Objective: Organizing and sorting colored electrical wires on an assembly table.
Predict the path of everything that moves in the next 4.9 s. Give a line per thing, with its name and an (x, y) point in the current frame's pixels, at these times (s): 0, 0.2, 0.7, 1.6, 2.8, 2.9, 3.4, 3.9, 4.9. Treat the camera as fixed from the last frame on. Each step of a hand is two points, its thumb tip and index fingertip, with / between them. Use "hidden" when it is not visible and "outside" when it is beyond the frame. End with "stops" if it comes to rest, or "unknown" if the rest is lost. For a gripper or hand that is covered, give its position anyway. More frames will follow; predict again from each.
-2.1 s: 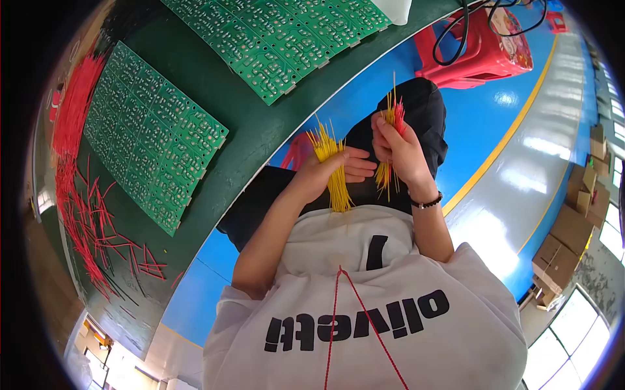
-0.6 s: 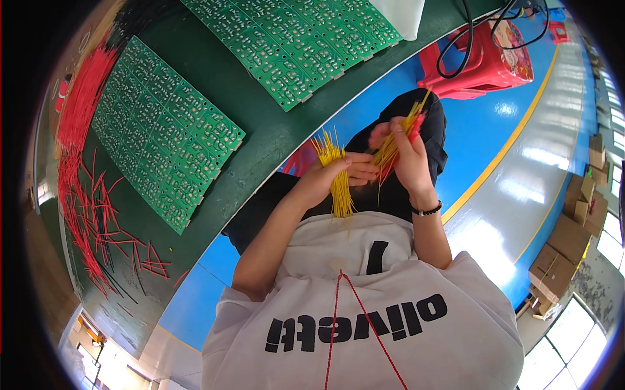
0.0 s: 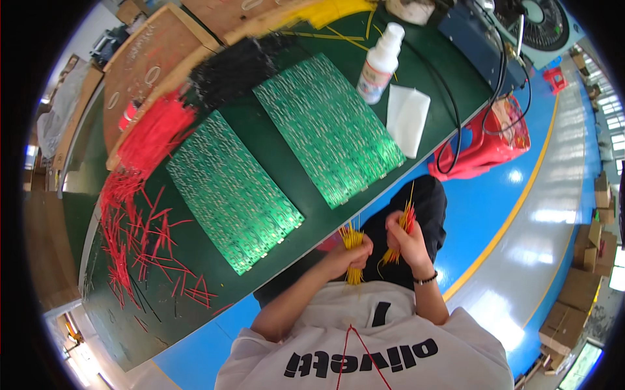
bundle of yellow wires: (353, 255) (351, 256) (249, 53) (349, 18) stops
mixed bundle of red and yellow wires: (401, 232) (409, 244) (391, 233) (417, 261) (393, 236) (394, 235) (377, 255) (364, 263) (369, 248)
left hand: (366, 245)/(369, 252) (367, 264)/(364, 265) (290, 61)/(258, 78) (336, 309)/(343, 286) (351, 259)/(355, 249) (344, 257)/(355, 251) (333, 236)/(349, 239) (330, 233)/(349, 236) (333, 232)/(353, 229)
right hand: (388, 222)/(389, 227) (397, 235)/(396, 239) (380, 213)/(383, 220) (445, 225)/(436, 246) (414, 202)/(403, 215) (413, 202)/(405, 214) (351, 273)/(363, 265) (338, 285)/(349, 276) (338, 257)/(348, 256)

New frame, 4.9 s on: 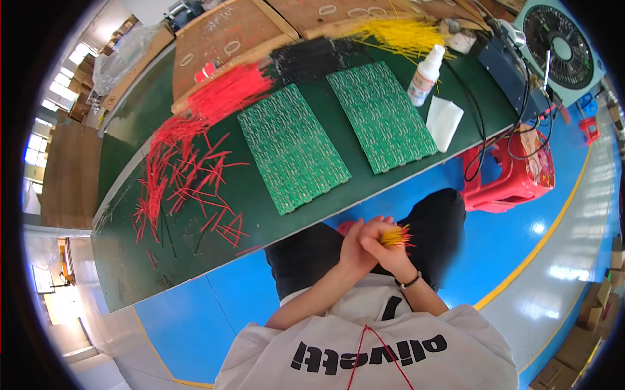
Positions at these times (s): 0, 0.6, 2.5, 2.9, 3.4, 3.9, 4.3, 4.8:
mixed bundle of red and yellow wires: (393, 237) (458, 204) (405, 232) (398, 238) (396, 236) (395, 235) (404, 232) (398, 232)
left hand: (361, 218)/(380, 219) (289, 88)/(275, 94) (365, 243)/(362, 245) (368, 238)/(369, 241) (363, 229)/(368, 233) stops
right hand: (363, 240)/(371, 241) (441, 203)/(460, 193) (383, 233)/(382, 229) (375, 234)/(373, 234) (378, 229)/(375, 230) (376, 229)/(372, 228) (398, 215)/(389, 219) (380, 223)/(378, 226)

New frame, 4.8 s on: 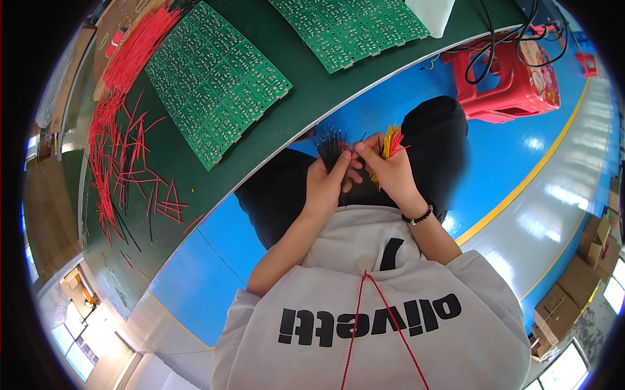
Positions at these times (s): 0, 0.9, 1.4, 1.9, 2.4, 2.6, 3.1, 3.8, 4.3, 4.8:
left hand: (347, 152)/(353, 154) (344, 154)/(358, 159) (350, 159)/(356, 170) (345, 151)/(360, 162) (337, 148)/(350, 152) (340, 150)/(351, 151) (345, 153)/(348, 154) (346, 153)/(355, 154) (338, 145)/(349, 147) (348, 155)/(359, 159)
right hand: (363, 143)/(361, 147) (381, 135)/(376, 137) (358, 153)/(359, 152) (360, 147)/(361, 153) (384, 131)/(378, 135) (382, 132)/(377, 137) (369, 142)/(365, 148) (355, 151)/(354, 148) (388, 126)/(385, 131) (358, 149)/(358, 150)

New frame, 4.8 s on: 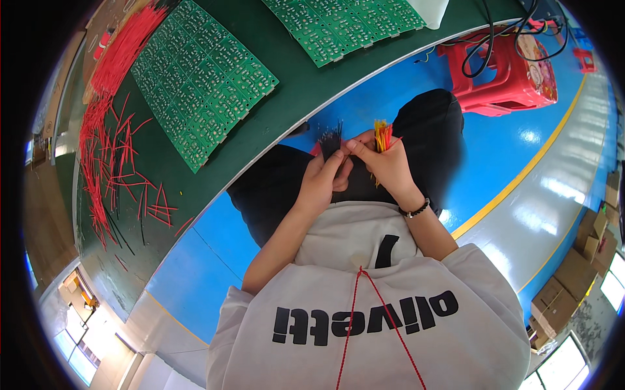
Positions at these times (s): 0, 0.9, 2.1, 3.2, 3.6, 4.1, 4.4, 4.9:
mixed bundle of red and yellow wires: (381, 148) (385, 146) (382, 148) (379, 149) (384, 148) (381, 150) (394, 141) (381, 153)
left hand: (340, 151)/(352, 154) (344, 149)/(356, 149) (343, 150)/(357, 153) (343, 152)/(341, 179) (340, 149)/(352, 163) (345, 155)/(361, 164) (340, 146)/(358, 151) (348, 158)/(342, 182)
right hand: (351, 145)/(351, 145) (360, 137)/(357, 141) (354, 140)/(354, 143) (352, 146)/(352, 148) (359, 139)/(359, 140) (352, 144)/(352, 145) (390, 119)/(383, 127) (351, 152)/(353, 153)

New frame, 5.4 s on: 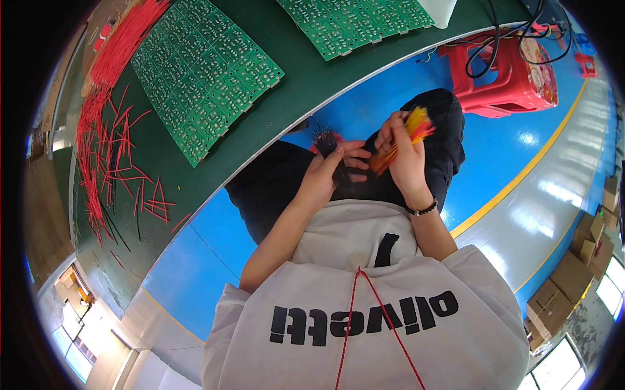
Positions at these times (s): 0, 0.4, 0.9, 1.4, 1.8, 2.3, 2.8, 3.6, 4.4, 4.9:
mixed bundle of red and yellow wires: (400, 141) (381, 152) (397, 144) (384, 152) (386, 151) (399, 145) (387, 152) stops
bundle of black wires: (330, 154) (338, 156) (328, 152) (339, 159) stops
left hand: (341, 141)/(361, 146) (349, 153)/(346, 176) (338, 138)/(358, 143) (349, 157)/(357, 175) (350, 155)/(360, 173) (346, 152)/(363, 166) (349, 153)/(364, 169) (352, 161)/(361, 175) (345, 151)/(359, 164) (350, 153)/(364, 166)
right hand: (387, 118)/(383, 121) (353, 147)/(354, 148) (387, 120)/(379, 126) (357, 145)/(354, 145) (357, 146)/(356, 147) (391, 125)/(386, 127) (363, 141)/(364, 144) (355, 152)/(357, 154) (361, 139)/(357, 142) (357, 141)/(356, 144)

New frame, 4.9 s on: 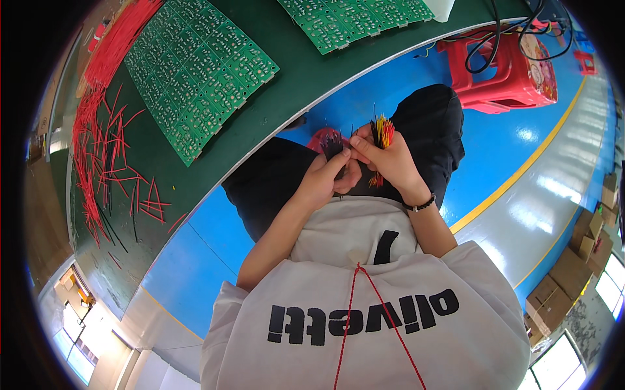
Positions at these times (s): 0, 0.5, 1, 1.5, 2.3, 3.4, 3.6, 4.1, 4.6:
bundle of black wires: (334, 155) (328, 150) (331, 155) (336, 155) (325, 150) (313, 146) (317, 147) (329, 150) (336, 153)
left hand: (347, 149)/(362, 163) (339, 142)/(356, 152) (340, 148)/(354, 162) (348, 151)/(337, 177) (339, 142)/(344, 145) (330, 135)/(338, 137) (335, 138)/(343, 139) (339, 143)/(358, 147) (345, 151)/(348, 166)
right hand: (355, 137)/(354, 140) (360, 132)/(358, 137) (357, 141)/(354, 142) (352, 144)/(352, 147) (354, 136)/(352, 136) (389, 114)/(381, 116) (369, 127)/(363, 129) (370, 126)/(366, 131) (351, 145)/(352, 144)

